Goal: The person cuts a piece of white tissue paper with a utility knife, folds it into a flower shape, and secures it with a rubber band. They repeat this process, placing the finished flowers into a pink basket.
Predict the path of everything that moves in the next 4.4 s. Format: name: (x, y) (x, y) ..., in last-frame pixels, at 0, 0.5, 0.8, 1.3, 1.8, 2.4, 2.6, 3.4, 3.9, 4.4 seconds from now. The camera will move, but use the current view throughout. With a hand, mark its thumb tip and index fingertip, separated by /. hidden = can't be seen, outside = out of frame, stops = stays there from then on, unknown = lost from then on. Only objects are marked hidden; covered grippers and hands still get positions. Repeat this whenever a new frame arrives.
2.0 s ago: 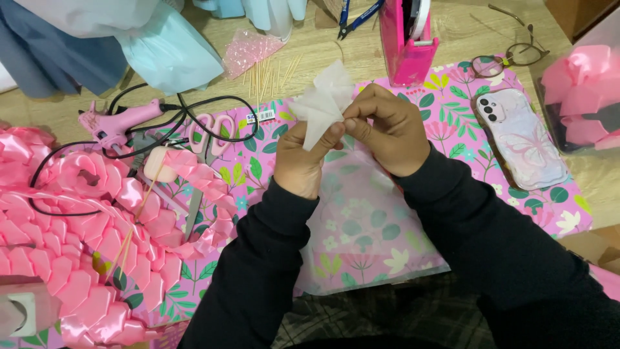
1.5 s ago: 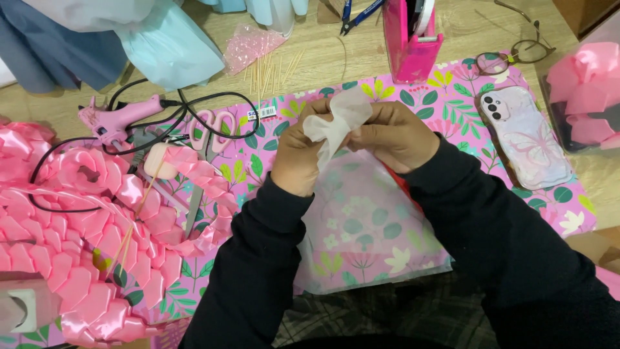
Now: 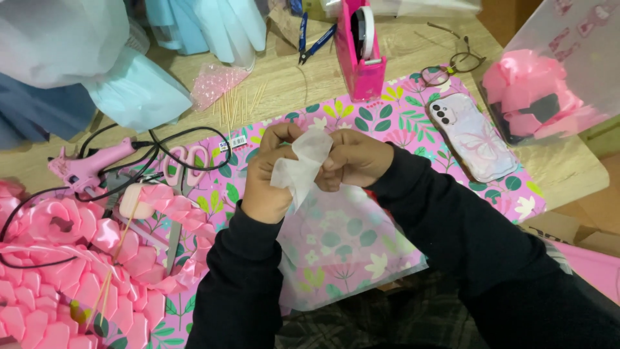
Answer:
white tissue paper flower: (302, 165) (260, 134) (257, 128) (257, 128) (262, 130) (265, 129) (265, 128) (263, 124) (265, 125) (284, 129)
pink tape dispenser: (360, 50) (360, 45) (348, 62) (324, 71) (332, 70) (326, 57) stops
left hand: (322, 161)/(317, 162) (281, 138)/(268, 127) (276, 137)/(260, 119) (274, 137)/(264, 121) (279, 140)/(272, 124) (283, 141)/(272, 122) (284, 140)/(275, 123) (284, 134)/(276, 123) (284, 134)/(277, 129) (303, 143)/(296, 143)
right hand: (325, 169)/(317, 173) (342, 84)/(395, 34) (350, 93)/(388, 37) (348, 66)/(353, 82) (356, 61)/(359, 76) (363, 59)/(367, 75) (361, 62)/(367, 73) (361, 73)/(360, 82) (357, 77)/(355, 86) (317, 147)/(312, 152)

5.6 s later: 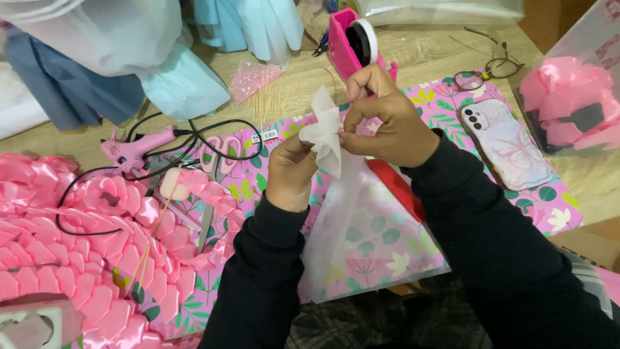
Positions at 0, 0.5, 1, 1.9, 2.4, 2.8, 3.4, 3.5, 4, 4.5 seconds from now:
white tissue paper flower: (325, 133) (291, 123) (297, 131) (283, 115) (272, 112) (278, 114) (281, 121) (279, 123) (296, 130) (277, 116)
left hand: (326, 148)/(324, 132) (310, 135)/(305, 130) (318, 137)/(309, 125) (301, 128)/(295, 123) (288, 126)/(286, 121) (296, 124)/(294, 126) (302, 126)/(291, 118) (302, 123)/(290, 114) (311, 135)/(293, 123) (295, 125)/(286, 118)
right hand: (337, 134)/(349, 135) (308, 133)/(316, 139) (316, 139)/(320, 148) (304, 131)/(308, 131) (311, 119)/(305, 108) (301, 131)/(302, 134) (307, 123)/(315, 121) (306, 120)/(312, 120) (311, 132)/(310, 126) (321, 119)/(317, 89)

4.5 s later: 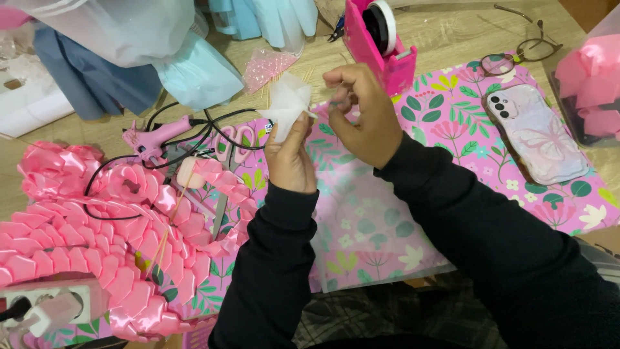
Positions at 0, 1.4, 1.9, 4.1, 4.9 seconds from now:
white tissue paper flower: (288, 105) (300, 106) (286, 106) outside outside
left hand: (306, 113)/(297, 106) (317, 112)/(309, 104) (302, 111)/(294, 105) outside outside
right hand: (334, 108)/(328, 76) (322, 114)/(325, 97) (311, 120)/(313, 108) unknown

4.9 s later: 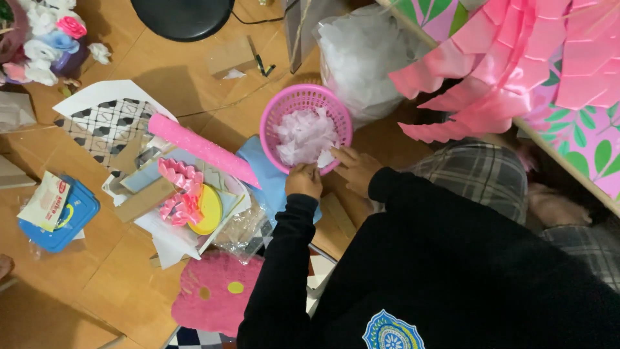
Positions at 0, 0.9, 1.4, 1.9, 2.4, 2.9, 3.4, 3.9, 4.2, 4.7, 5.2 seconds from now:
pink plastic basket: (306, 129) (305, 132) (304, 137) (318, 153) (329, 154) stops
left hand: (318, 169)/(317, 165) (325, 176)/(317, 158) (324, 190)/(316, 173) (343, 191)/(339, 183) (321, 184)/(319, 165) (327, 180)/(314, 164) (331, 183)/(317, 161) (414, 200)/(397, 168) (519, 252)/(535, 226) outside outside
right hand: (349, 184)/(335, 167) (358, 185)/(342, 165) (358, 190)/(345, 171) (353, 188)/(348, 177) (350, 192)/(344, 177) (350, 186)/(340, 168) (363, 189)/(362, 185) outside outside outside outside

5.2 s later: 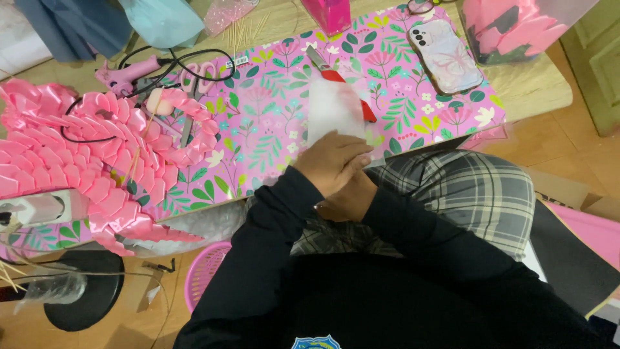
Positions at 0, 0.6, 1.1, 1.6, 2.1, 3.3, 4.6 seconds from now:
small white tissue paper piece: hidden hidden (306, 103) (306, 103) (295, 92) (278, 20) (287, 18)
large translucent white tissue sheet: (337, 121) (323, 129) (322, 136) stops
left hand: (367, 160)/(370, 149) (297, 122)/(292, 82) (293, 125)/(274, 104) (288, 114)/(266, 95) (290, 110)/(278, 93) (274, 38)/(278, 37) (290, 49)/(289, 53)
right hand: (307, 192)/(308, 169) (315, 198)/(294, 176) (347, 125)/(349, 79) (340, 99)/(340, 65) (313, 115)/(314, 89) (315, 31)/(307, 41) (299, 24)/(302, 27)

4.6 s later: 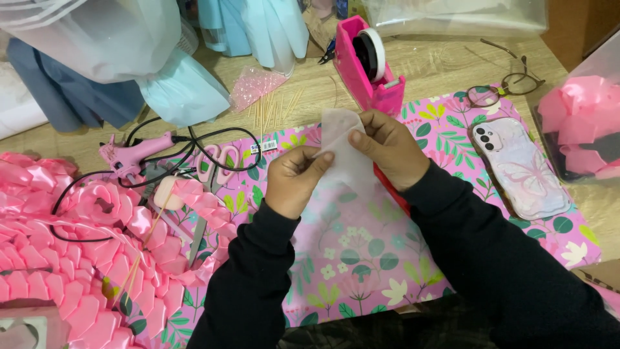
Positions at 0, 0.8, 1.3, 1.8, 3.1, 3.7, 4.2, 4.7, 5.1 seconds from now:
small white tissue paper piece: (342, 150) (340, 145) (331, 146) (329, 139) (352, 124) (335, 131) (329, 134) stops
left hand: (331, 154)/(330, 156) (317, 146)/(319, 149) (327, 150)/(322, 151) (317, 148)/(315, 150) (364, 177)/(343, 137) (341, 150)/(330, 129) (330, 153)/(328, 147) (341, 156)/(335, 147) (330, 151)/(324, 140)
right hand: (347, 131)/(348, 129) (341, 138)/(342, 133) (339, 144)/(345, 138) (337, 157)/(339, 142) (354, 134)/(347, 129) (345, 138)/(340, 131) (340, 150)/(338, 141) (338, 145)/(344, 138) (328, 153)/(336, 140)

